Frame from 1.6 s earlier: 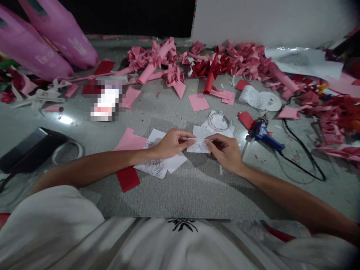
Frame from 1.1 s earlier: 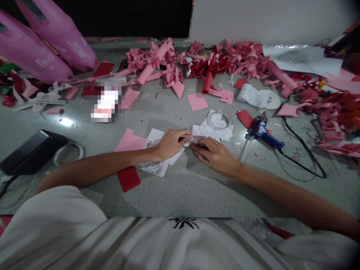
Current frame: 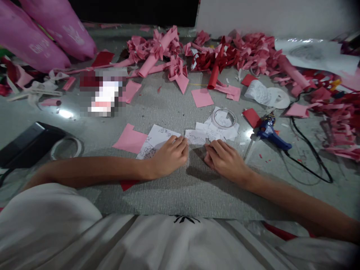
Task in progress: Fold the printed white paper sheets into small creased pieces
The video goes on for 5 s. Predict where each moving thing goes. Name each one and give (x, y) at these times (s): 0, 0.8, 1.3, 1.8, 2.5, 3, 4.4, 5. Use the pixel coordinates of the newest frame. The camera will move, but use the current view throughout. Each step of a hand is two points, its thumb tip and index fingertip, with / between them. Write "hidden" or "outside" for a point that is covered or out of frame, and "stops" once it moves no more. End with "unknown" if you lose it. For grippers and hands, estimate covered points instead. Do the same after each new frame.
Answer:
small printed white paper piece: (196, 138) (197, 139) (202, 137) (202, 148) (203, 152) (201, 143) (194, 148) (193, 148)
left hand: (183, 148)/(188, 144) (186, 148)/(190, 146) (193, 146)/(193, 148) (197, 146)/(195, 150) (203, 167)/(216, 147) (192, 140)/(196, 129) (189, 151)/(192, 145) (189, 150)/(192, 142)
right hand: (208, 152)/(204, 149) (206, 152)/(200, 151) (213, 146)/(208, 138) (208, 148)/(209, 150) (203, 153)/(210, 136) (211, 145)/(214, 133) (202, 156)/(190, 143) (204, 158)/(190, 144)

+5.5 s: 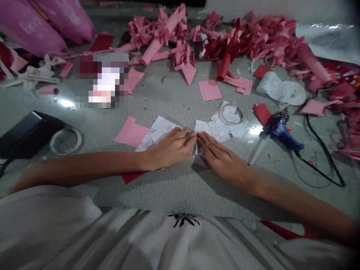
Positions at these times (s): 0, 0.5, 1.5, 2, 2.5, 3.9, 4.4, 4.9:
small printed white paper piece: (196, 146) (199, 145) (209, 144) (205, 149) (208, 163) (202, 146) (200, 139) (198, 145)
left hand: (193, 146)/(197, 138) (195, 148)/(200, 136) (196, 145)/(199, 144) (197, 146)/(192, 148) (193, 152)/(202, 152) (190, 141)/(197, 141) (185, 133)/(190, 133) (191, 145)/(198, 142)
right hand: (208, 156)/(194, 140) (199, 160)/(199, 141) (226, 133)/(226, 136) (215, 146)/(211, 147) (222, 168)/(205, 149) (208, 148)/(205, 148) (210, 143)/(207, 137) (207, 153)/(199, 139)

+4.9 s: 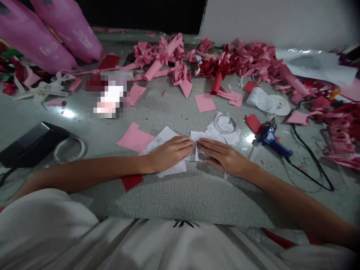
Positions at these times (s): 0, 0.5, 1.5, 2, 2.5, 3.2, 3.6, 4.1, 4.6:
small printed white paper piece: (196, 152) (196, 151) (196, 147) (196, 147) (196, 146) (207, 156) (207, 156) (207, 156) (203, 157)
thin roll of tape: (226, 124) (226, 124) (226, 124) (226, 124) (226, 124) (226, 123) (221, 139) (210, 139) (212, 139)
printed white paper sheet: (164, 139) (164, 139) (164, 139) (164, 139) (164, 139) (164, 139) (164, 139) (164, 139) (173, 150)
printed white paper sheet: (175, 167) (175, 167) (175, 167) (175, 167) (175, 167) (175, 167) (175, 167) (175, 167) (176, 159)
left hand: (189, 153)/(196, 149) (192, 154)/(196, 146) (187, 151)/(193, 146) (184, 153)/(195, 148) (188, 158)/(195, 152) (191, 152)/(194, 144) (197, 145)/(201, 144) (189, 140)/(191, 138) (177, 154)/(174, 132)
right hand: (205, 161)/(196, 147) (204, 161)/(197, 145) (205, 162)/(195, 147) (206, 161)/(196, 146) (206, 164)/(194, 151) (222, 138)/(218, 128) (225, 136)/(220, 132) (213, 151)/(208, 147) (206, 154)/(205, 138)

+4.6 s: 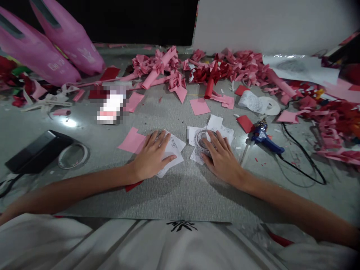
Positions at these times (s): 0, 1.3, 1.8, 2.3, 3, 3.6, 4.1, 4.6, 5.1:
small printed white paper piece: (197, 156) (203, 148) (205, 147) hidden hidden hidden hidden hidden hidden
thin roll of tape: (207, 140) (213, 135) (214, 135) (211, 136) (209, 139) (222, 129) (215, 138) (208, 139) (215, 133)
pile of white paper pieces: (212, 131) (213, 129) (213, 131) (211, 136) (210, 140) (210, 143) (209, 142) (209, 142) (215, 130)
printed white paper sheet: (170, 151) (168, 151) (159, 145) stops
left hand: (175, 156)/(171, 134) (163, 145)/(166, 141) (186, 149)/(191, 136) (204, 151)/(204, 130) (205, 151)/(207, 123) (210, 158)/(207, 138) (206, 149)/(208, 137) (207, 149)/(204, 117) (190, 128)/(199, 113)
right hand: (202, 154)/(201, 139) (210, 148)/(204, 133) (224, 132)/(223, 122) (221, 134)/(217, 127) (216, 135)/(211, 130) (221, 124)/(222, 123) (220, 131)/(215, 127) (214, 134)/(210, 129) (205, 144)/(198, 134)

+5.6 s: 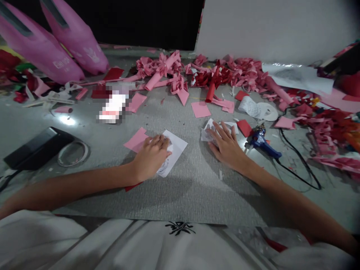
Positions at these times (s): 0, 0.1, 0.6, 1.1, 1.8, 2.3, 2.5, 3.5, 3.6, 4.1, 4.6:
printed white paper sheet: (172, 151) (172, 150) (195, 153) (195, 154) (202, 147) (198, 147) (199, 146) (201, 155) (201, 155) (198, 155) (198, 157)
printed white paper sheet: hidden hidden (192, 173) (187, 167) (179, 162) stops
left hand: (167, 151)/(169, 141) (164, 148)/(171, 143) (200, 150)/(197, 155) (195, 148)/(189, 152) (198, 148)/(196, 144) (197, 149)/(197, 147) (196, 147)/(197, 145) (198, 157)/(202, 155) (199, 159)/(200, 158) (197, 150)/(194, 157) (199, 151)/(195, 156)
right hand: (210, 142)/(205, 130) (209, 142)/(205, 131) (200, 154)/(200, 147) (208, 145)/(208, 143) (201, 149)/(204, 150) (201, 149)/(202, 149) (201, 149)/(202, 148) (203, 150)/(202, 154) (203, 150)/(202, 155) (208, 145)/(208, 153) (203, 151)/(203, 157)

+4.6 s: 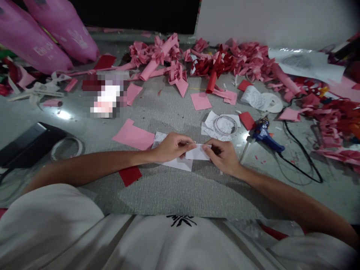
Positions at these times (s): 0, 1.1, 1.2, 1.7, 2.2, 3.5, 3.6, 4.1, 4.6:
printed white paper sheet: (198, 152) (199, 147) (199, 146) (198, 147) (198, 144) (202, 150) (200, 149) (192, 146) (193, 145)
printed white paper sheet: (177, 160) (177, 160) (177, 160) (177, 160) (177, 160) (161, 144) (161, 144) (154, 141) (154, 140)
left hand: (200, 146)/(196, 151) (200, 146)/(190, 155) (200, 143)/(189, 156) (197, 145)/(185, 156) (196, 141)/(182, 152) (181, 142)/(197, 130) (189, 147)/(199, 132) (183, 150)/(192, 141) (183, 149)/(193, 141)
right hand: (203, 146)/(204, 152) (207, 140)/(205, 146) (208, 140)/(205, 147) (202, 144)/(203, 143) (203, 142)/(205, 145) (212, 140)/(207, 140) (210, 141)/(206, 138) (201, 153)/(191, 144) (202, 156)/(193, 138)

